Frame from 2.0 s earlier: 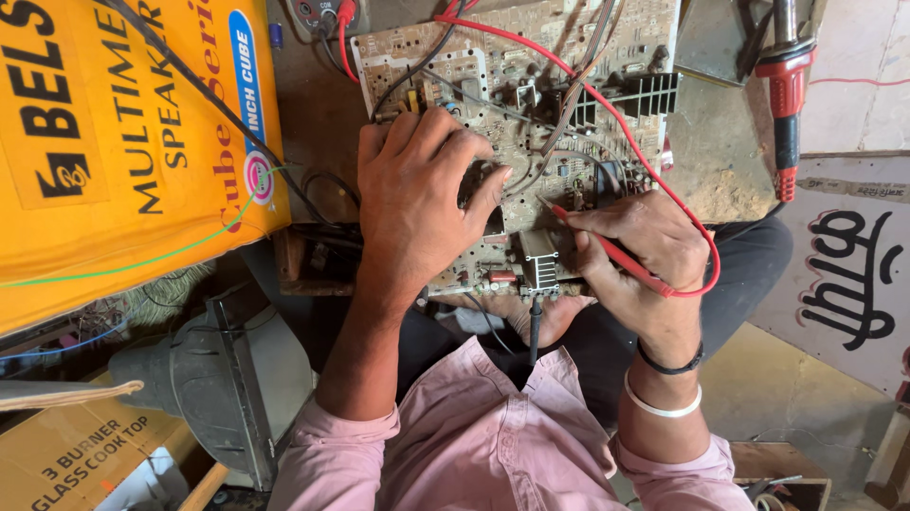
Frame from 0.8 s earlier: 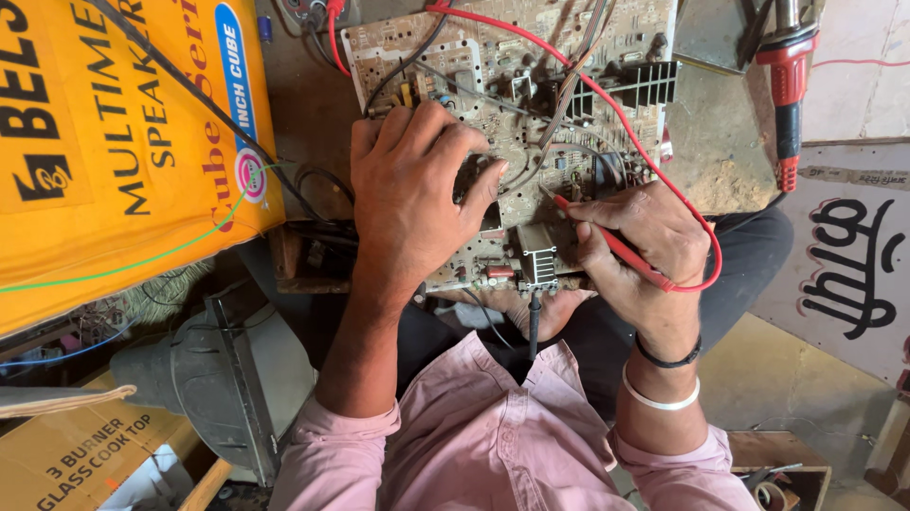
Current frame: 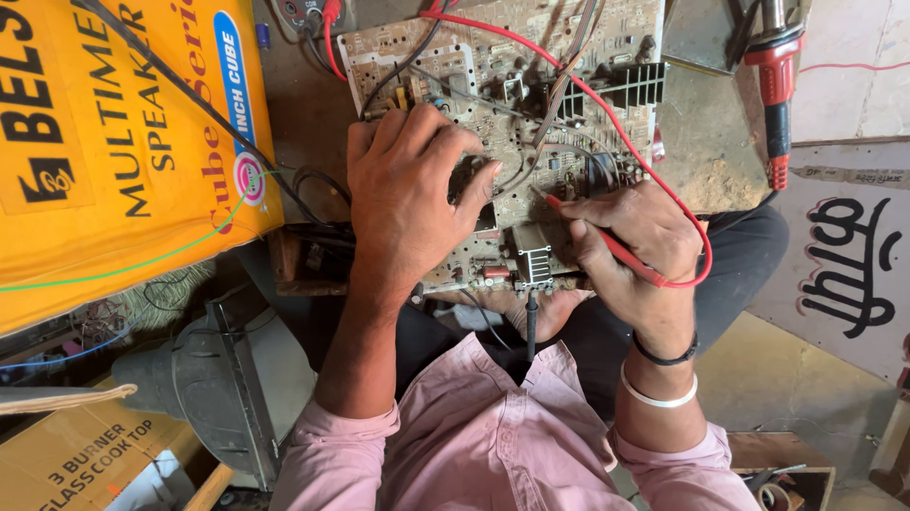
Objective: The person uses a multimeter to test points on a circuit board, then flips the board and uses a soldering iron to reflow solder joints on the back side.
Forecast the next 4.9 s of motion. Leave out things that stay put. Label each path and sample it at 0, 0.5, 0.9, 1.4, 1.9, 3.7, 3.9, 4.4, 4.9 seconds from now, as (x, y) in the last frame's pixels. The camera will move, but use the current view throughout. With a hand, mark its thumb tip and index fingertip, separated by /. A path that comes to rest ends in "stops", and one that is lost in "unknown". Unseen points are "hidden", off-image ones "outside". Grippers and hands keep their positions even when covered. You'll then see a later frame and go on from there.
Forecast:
red multimeter probe: (606, 240) (607, 247) (600, 237) (627, 265) (673, 291) (671, 226) (690, 227) (681, 231) (613, 257)
large circuit board: (506, 138) (504, 140) (504, 143) (493, 184) (479, 146) hidden (506, 135) (477, 112) (483, 123)
left hand: (499, 169)/(469, 156) (498, 171)/(468, 158) (498, 170)/(468, 157) (483, 188)/(464, 170) (459, 163)/(443, 145) unknown
right hand: (582, 228)/(576, 211) (580, 232)/(571, 218) (577, 220)/(573, 204) (597, 251)/(615, 245) (645, 274)/(646, 264) (664, 214)/(628, 212) (678, 220)/(653, 210) (687, 228)/(665, 213) (594, 237)/(589, 220)

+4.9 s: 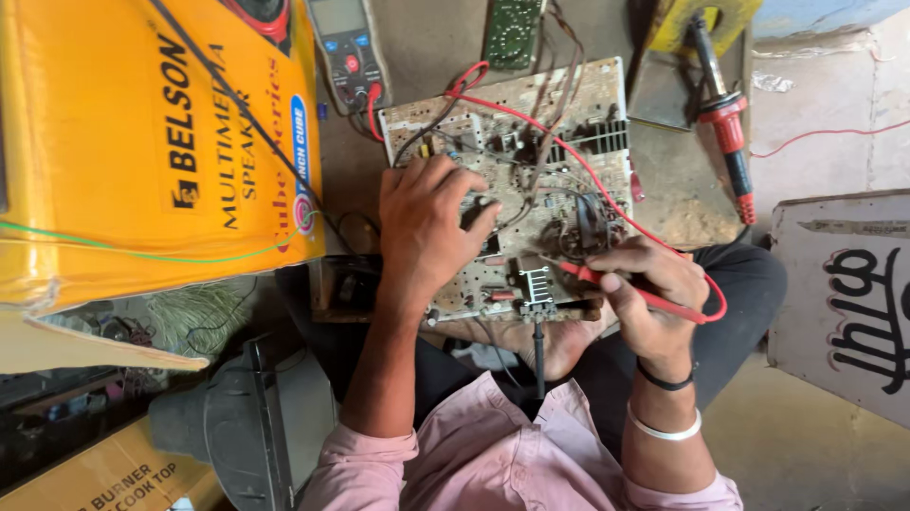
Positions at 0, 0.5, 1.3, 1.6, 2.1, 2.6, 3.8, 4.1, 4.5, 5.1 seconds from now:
red multimeter probe: (623, 288) (637, 280) (640, 274) (627, 280) (622, 284) (621, 282) (608, 227) (610, 231) (636, 224) (637, 230)
left hand: (497, 208)/(476, 194) (500, 210)/(480, 196) (500, 206)/(479, 195) (496, 207)/(473, 198) (493, 207)/(476, 163) (495, 208)/(477, 167) (498, 214)/(480, 181) (496, 213)/(477, 174) (498, 217)/(480, 177) (500, 216)/(480, 183)
right hand: (606, 273)/(601, 260) (625, 263)/(619, 258) (631, 257)/(624, 252) (612, 257)/(607, 254) (605, 259)/(600, 251) (604, 260)/(602, 252) (585, 219)/(607, 213) (589, 222)/(607, 218) (623, 217)/(632, 214) (634, 225)/(627, 221)

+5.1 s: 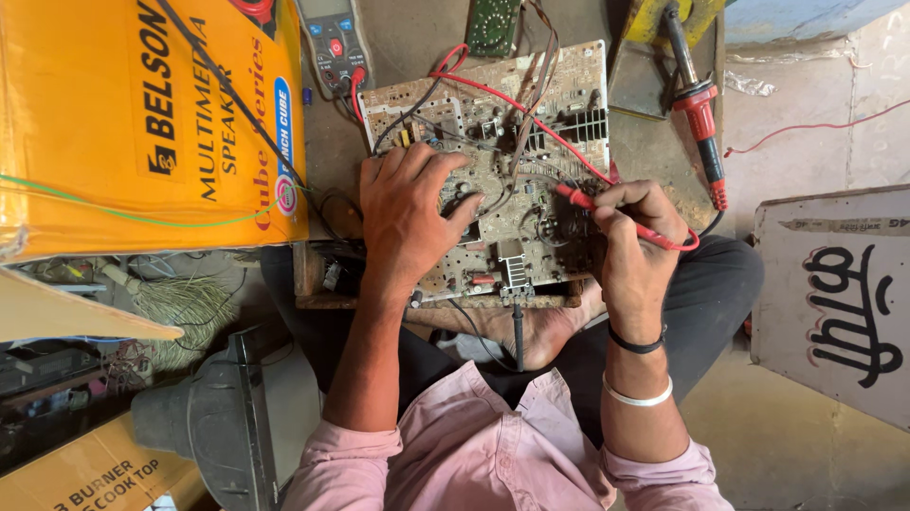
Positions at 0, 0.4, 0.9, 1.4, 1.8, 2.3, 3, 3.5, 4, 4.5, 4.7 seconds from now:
red multimeter probe: (614, 217) (631, 223) (635, 255) (612, 241) (605, 240) (608, 240) (605, 239) (595, 241) (576, 254) (594, 237) (589, 233)
right hand: (611, 212)/(605, 208) (634, 222)/(630, 213) (641, 249)/(635, 246) (611, 239)/(605, 228) (609, 240)/(598, 229) (614, 239)/(603, 228) (610, 237)/(596, 227) (594, 239)/(586, 231) (575, 247)/(566, 236) (594, 225)/(588, 218) (588, 221)/(582, 215)

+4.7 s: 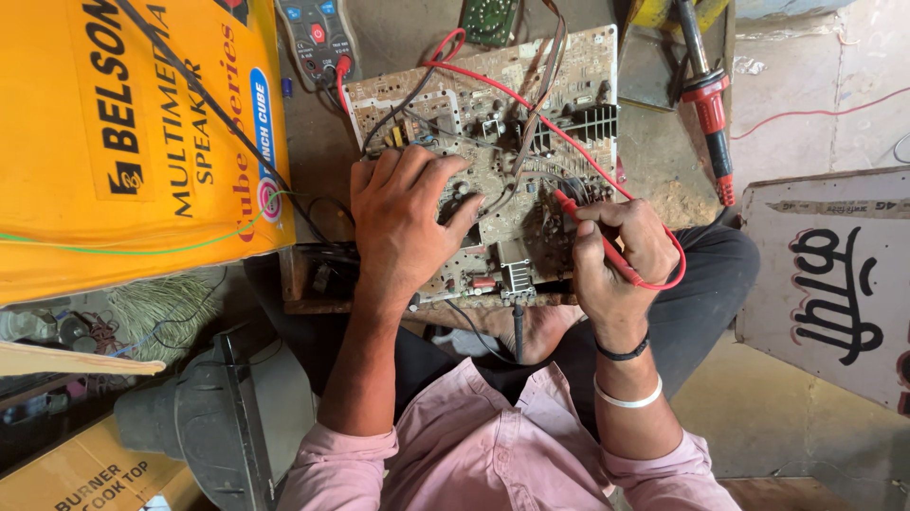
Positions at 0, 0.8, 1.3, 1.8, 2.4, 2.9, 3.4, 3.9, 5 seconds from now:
red multimeter probe: (594, 234) (626, 288) (672, 380) (699, 336) (693, 343) (620, 372) (619, 326) (697, 304) (724, 209)
large circuit board: (486, 166) (491, 185) (497, 197) (494, 208) (494, 208) (494, 208) (494, 208) (494, 208) (500, 130)
left hand: (481, 202)/(463, 166) (484, 206)/(463, 168) (484, 207)/(464, 169) (451, 247)/(425, 208) (379, 330)/(359, 313) (347, 349)/(313, 334) (342, 339)/(267, 324) (362, 328)/(343, 296) (297, 166)/(266, 120)
right hand: (593, 221)/(588, 215) (632, 288)/(623, 279) (690, 349)/(681, 368) (716, 321)/(691, 309) (663, 311)/(672, 304) (634, 340)/(632, 312) (604, 337)/(611, 326) (697, 313)/(687, 303) (776, 195)/(739, 165)

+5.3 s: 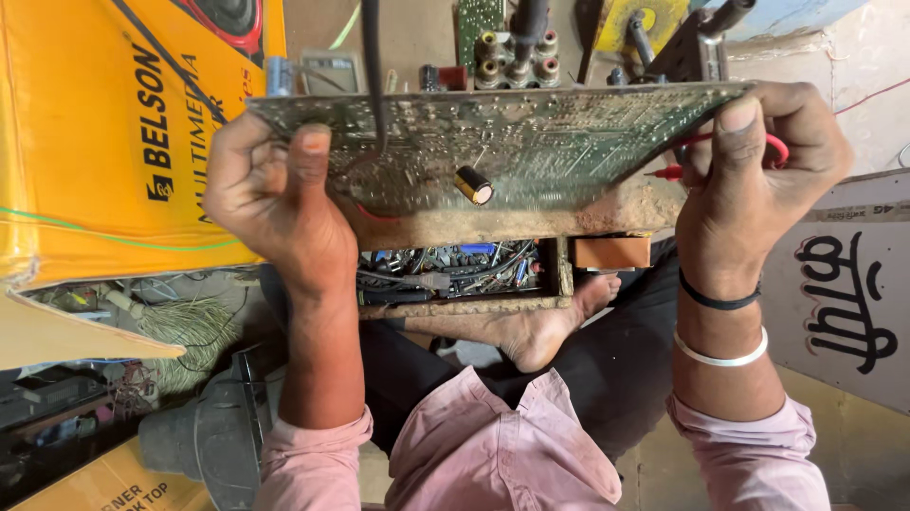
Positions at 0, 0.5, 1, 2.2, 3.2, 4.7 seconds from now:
red multimeter probe: (700, 166) (737, 189) hidden (631, 177) (648, 264) hidden
large circuit board: (498, 128) (523, 149) (557, 189) (508, 183) (509, 194) (516, 181)
red-handled soldering iron: (673, 107) (673, 107) (673, 107) (673, 107) (673, 107) (636, 288)
left hand: (310, 135)/(293, 120) (256, 176)/(260, 163) (239, 196)/(275, 161) (405, 142)/(365, 97) (401, 156)/(385, 116) (385, 139)/(388, 99)
right hand: (745, 114)/(719, 135) (720, 159)/(719, 152) (799, 181)/(791, 182) (621, 142)/(623, 102) (643, 275)/(643, 256) (665, 322)/(659, 296)

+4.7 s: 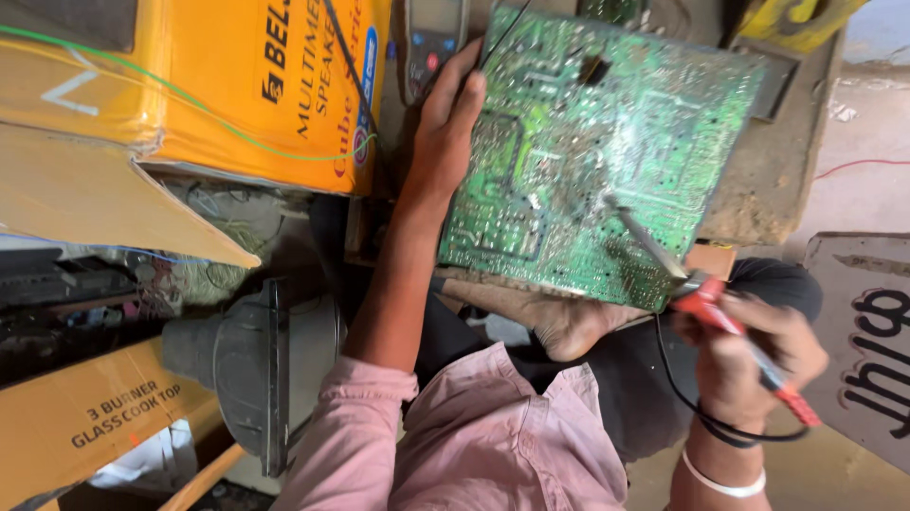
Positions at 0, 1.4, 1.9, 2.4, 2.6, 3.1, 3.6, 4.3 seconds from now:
large circuit board: (597, 163) (595, 140) (599, 145) (597, 148) (592, 149) (588, 151) (592, 146) (583, 135)
red-handled soldering iron: (704, 302) (585, 264) (580, 274) (585, 272) (566, 281) (904, 278) (840, 258) (711, 243)
left hand: (476, 89)/(484, 46) (472, 89)/(490, 65) (470, 95)/(487, 65) (467, 95)/(481, 64) (463, 99)/(478, 65) (468, 100)/(481, 75) (474, 82)/(490, 60) (457, 76)/(476, 55)
right hand: (735, 344)/(729, 316) (601, 304)/(612, 277) (590, 311)/(598, 287) (594, 308)/(601, 281) (580, 318)/(584, 296) outside/(896, 290) (856, 283)/(830, 273) (710, 274)/(717, 259)

